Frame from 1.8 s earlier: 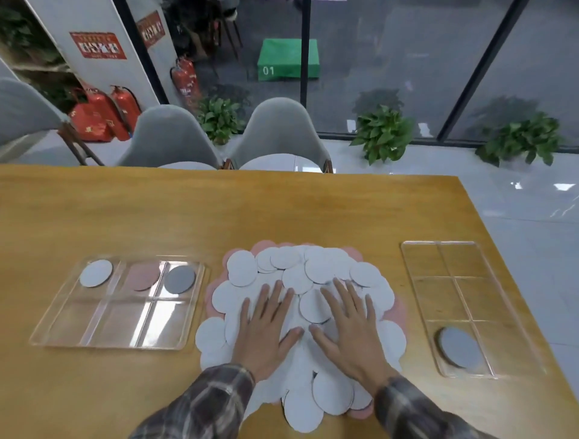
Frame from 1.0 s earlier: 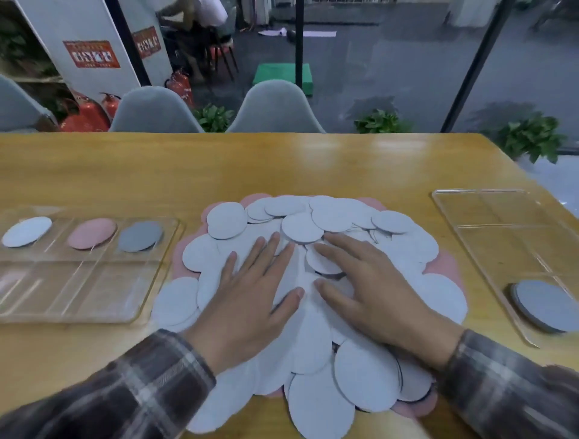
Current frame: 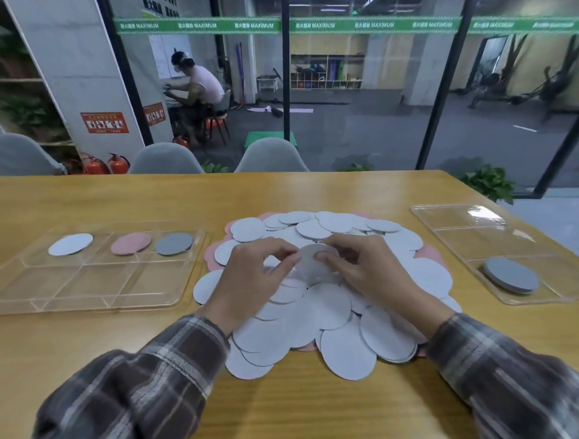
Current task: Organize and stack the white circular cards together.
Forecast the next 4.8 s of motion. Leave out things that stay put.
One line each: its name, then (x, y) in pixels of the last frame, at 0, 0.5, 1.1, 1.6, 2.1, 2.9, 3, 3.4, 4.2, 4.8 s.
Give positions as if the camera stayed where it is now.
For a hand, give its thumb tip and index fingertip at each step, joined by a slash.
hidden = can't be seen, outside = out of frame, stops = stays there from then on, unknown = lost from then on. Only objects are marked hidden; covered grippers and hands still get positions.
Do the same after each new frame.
stack of white circular cards: (316, 263) (323, 260) (319, 253) (311, 264) (321, 258) (308, 267) (310, 266) (326, 254) (317, 263) (317, 263)
white circular card: hidden hidden hidden (284, 288) (282, 289) (306, 268) hidden hidden hidden hidden
left hand: (295, 258)/(296, 255) (296, 278)/(293, 265) (291, 256)/(291, 256) (297, 256)/(288, 253) (292, 289)/(287, 270) (298, 256)/(296, 248) (301, 255)/(297, 246) (329, 313)/(323, 285) (299, 259)/(292, 255) (279, 294)/(281, 278)
right hand: (319, 254)/(320, 256) (329, 251)/(331, 256) (336, 246)/(331, 253) (316, 261)/(318, 259) (327, 252)/(326, 254) (307, 270)/(301, 252) (313, 265)/(307, 253) (329, 253)/(328, 247) (321, 252)/(323, 263) (320, 262)/(317, 250)

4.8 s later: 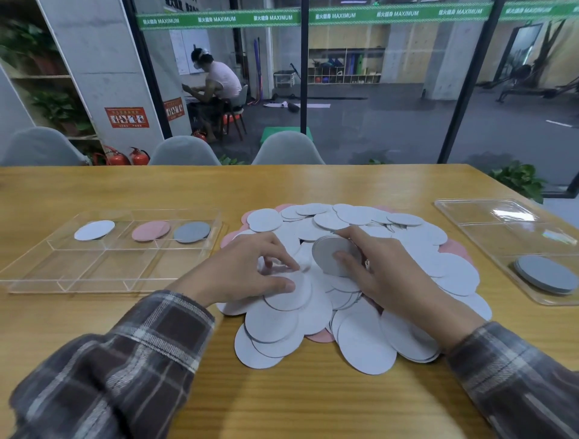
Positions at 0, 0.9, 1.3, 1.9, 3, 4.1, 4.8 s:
stack of white circular cards: (336, 255) (328, 252) (337, 248) (338, 249) (328, 255) (333, 249) (309, 257)
white circular card: hidden hidden hidden hidden (262, 282) (310, 264) hidden
white circular card: hidden (308, 309) (308, 309) (320, 258) hidden hidden hidden
white circular card: (288, 289) (325, 253) hidden hidden hidden hidden hidden
left hand: (296, 284)/(298, 269) (309, 254)/(298, 256) (312, 299)/(308, 282) (304, 255)/(296, 249) (278, 292)/(277, 263) (298, 251)/(297, 242) (274, 293)/(274, 270)
right hand: (340, 254)/(337, 241) (339, 241)/(325, 226) (340, 249)/(337, 228) (346, 242)/(328, 228) (336, 253)/(323, 227) (342, 244)/(326, 231) (313, 255)/(303, 225)

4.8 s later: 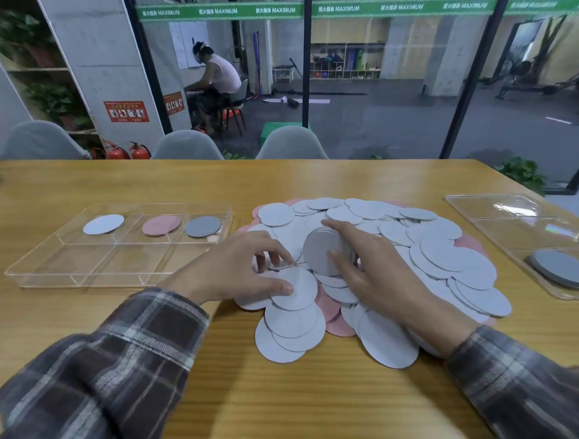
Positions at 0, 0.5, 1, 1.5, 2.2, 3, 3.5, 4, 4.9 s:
stack of white circular cards: (327, 251) (327, 247) (321, 257) (330, 253) (321, 265) (330, 255) (327, 255) stops
white circular card: (280, 342) (280, 342) (280, 342) (280, 342) (280, 342) (280, 342) (280, 342) (280, 342) (305, 297)
white circular card: (299, 329) (299, 329) (299, 329) (299, 329) (299, 329) (294, 322) (309, 272) hidden hidden
white circular card: (291, 315) (291, 315) (291, 315) (291, 309) (313, 268) hidden hidden hidden hidden
white circular card: (293, 288) (306, 268) hidden hidden hidden hidden hidden hidden hidden
left hand: (293, 287)/(291, 264) (292, 259)/(288, 250) (306, 258)/(293, 251) (298, 301)/(295, 284) (311, 254)/(303, 246) (295, 316)/(297, 296) (305, 262)/(300, 251) (301, 302)/(293, 284) (298, 274)/(293, 274)
right hand: (331, 249)/(321, 219) (333, 244)/(319, 222) (321, 256)/(313, 227) (333, 252)/(323, 220) (319, 267)/(308, 232) (331, 255)/(324, 217) (336, 252)/(315, 226) (327, 260)/(316, 225) (333, 254)/(317, 226)

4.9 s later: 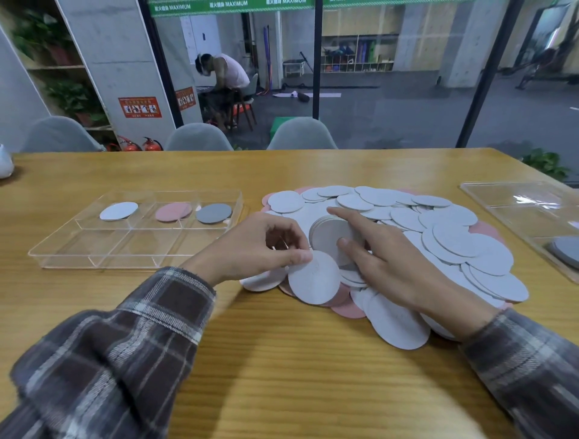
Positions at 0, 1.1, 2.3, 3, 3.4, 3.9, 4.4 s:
stack of white circular cards: (334, 239) (333, 244) (357, 228) (335, 233) (335, 234) (336, 236) (333, 231)
white circular card: hidden hidden hidden hidden (280, 267) (280, 265) (318, 245)
left hand: (307, 256)/(302, 257) (299, 242)/(285, 210) (314, 259)/(325, 209) (312, 231)/(306, 223) (292, 245)/(292, 230) (286, 257)/(284, 245) (312, 244)/(294, 234)
right hand: (343, 237)/(326, 209) (333, 243)/(326, 204) (355, 225)/(353, 187) (330, 240)/(331, 195) (333, 239)/(333, 195) (334, 241)/(334, 197) (325, 245)/(333, 195)

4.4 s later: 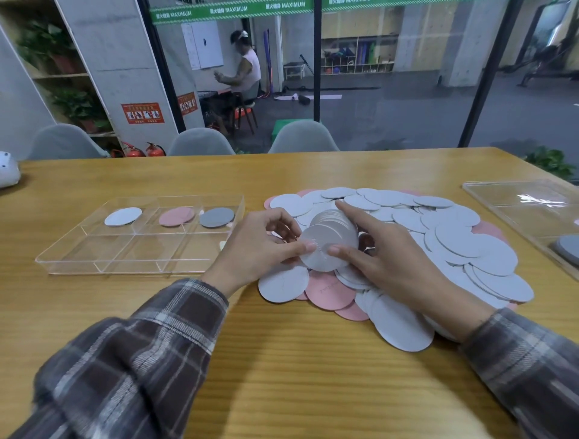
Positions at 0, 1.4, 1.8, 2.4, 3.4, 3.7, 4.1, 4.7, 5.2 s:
stack of white circular cards: (335, 234) (343, 232) (334, 239) (347, 235) (348, 233) (373, 219) (396, 223) (386, 230) (380, 232)
white circular card: (283, 280) (317, 250) hidden hidden hidden hidden hidden hidden hidden
white circular card: hidden hidden hidden hidden hidden hidden (375, 257) (366, 247) (367, 243)
left hand: (314, 247)/(296, 238) (307, 236)/(301, 233) (316, 230)/(313, 225) (308, 275)/(305, 258) (328, 230)/(320, 229) (340, 249)/(334, 243) (380, 265)/(365, 241) (350, 242)/(351, 219) (352, 236)/(349, 234)
right hand: (327, 248)/(334, 198) (341, 237)/(343, 197) (328, 249)/(335, 201) (344, 235)/(346, 195) (348, 232)/(350, 192) (374, 220)/(373, 184) (399, 224)/(392, 193) (387, 227)/(375, 196) (380, 230)/(374, 195)

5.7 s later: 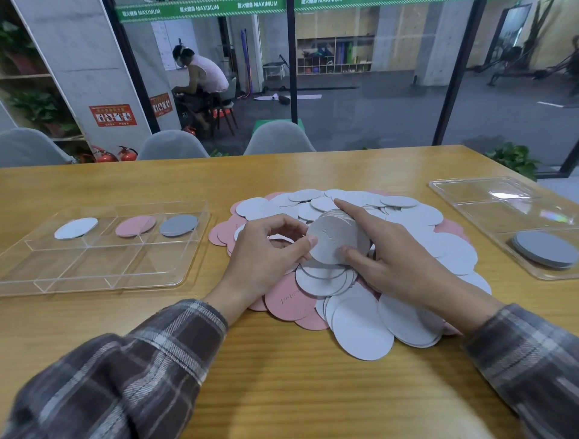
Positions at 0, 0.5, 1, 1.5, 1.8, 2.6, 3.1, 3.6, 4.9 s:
stack of white circular cards: (337, 238) (340, 238) (349, 232) (349, 230) (345, 230) (337, 238) (338, 237) (338, 239) (343, 230)
white circular card: hidden hidden (325, 267) (324, 257) (321, 247) (332, 244) hidden hidden hidden
left hand: (312, 239)/(306, 237) (321, 244)/(308, 239) (326, 272)/(323, 243) (311, 247)/(306, 241) (308, 240)/(297, 240) (317, 240)/(306, 239) (317, 237)/(308, 236) (317, 240)/(318, 219) (318, 275)/(314, 262)
right hand: (342, 246)/(334, 198) (343, 244)/(335, 198) (352, 238)/(348, 193) (354, 234)/(349, 191) (345, 233)/(343, 191) (336, 244)/(340, 193) (336, 245)/(335, 195) (339, 246)/(331, 199) (350, 234)/(345, 209)

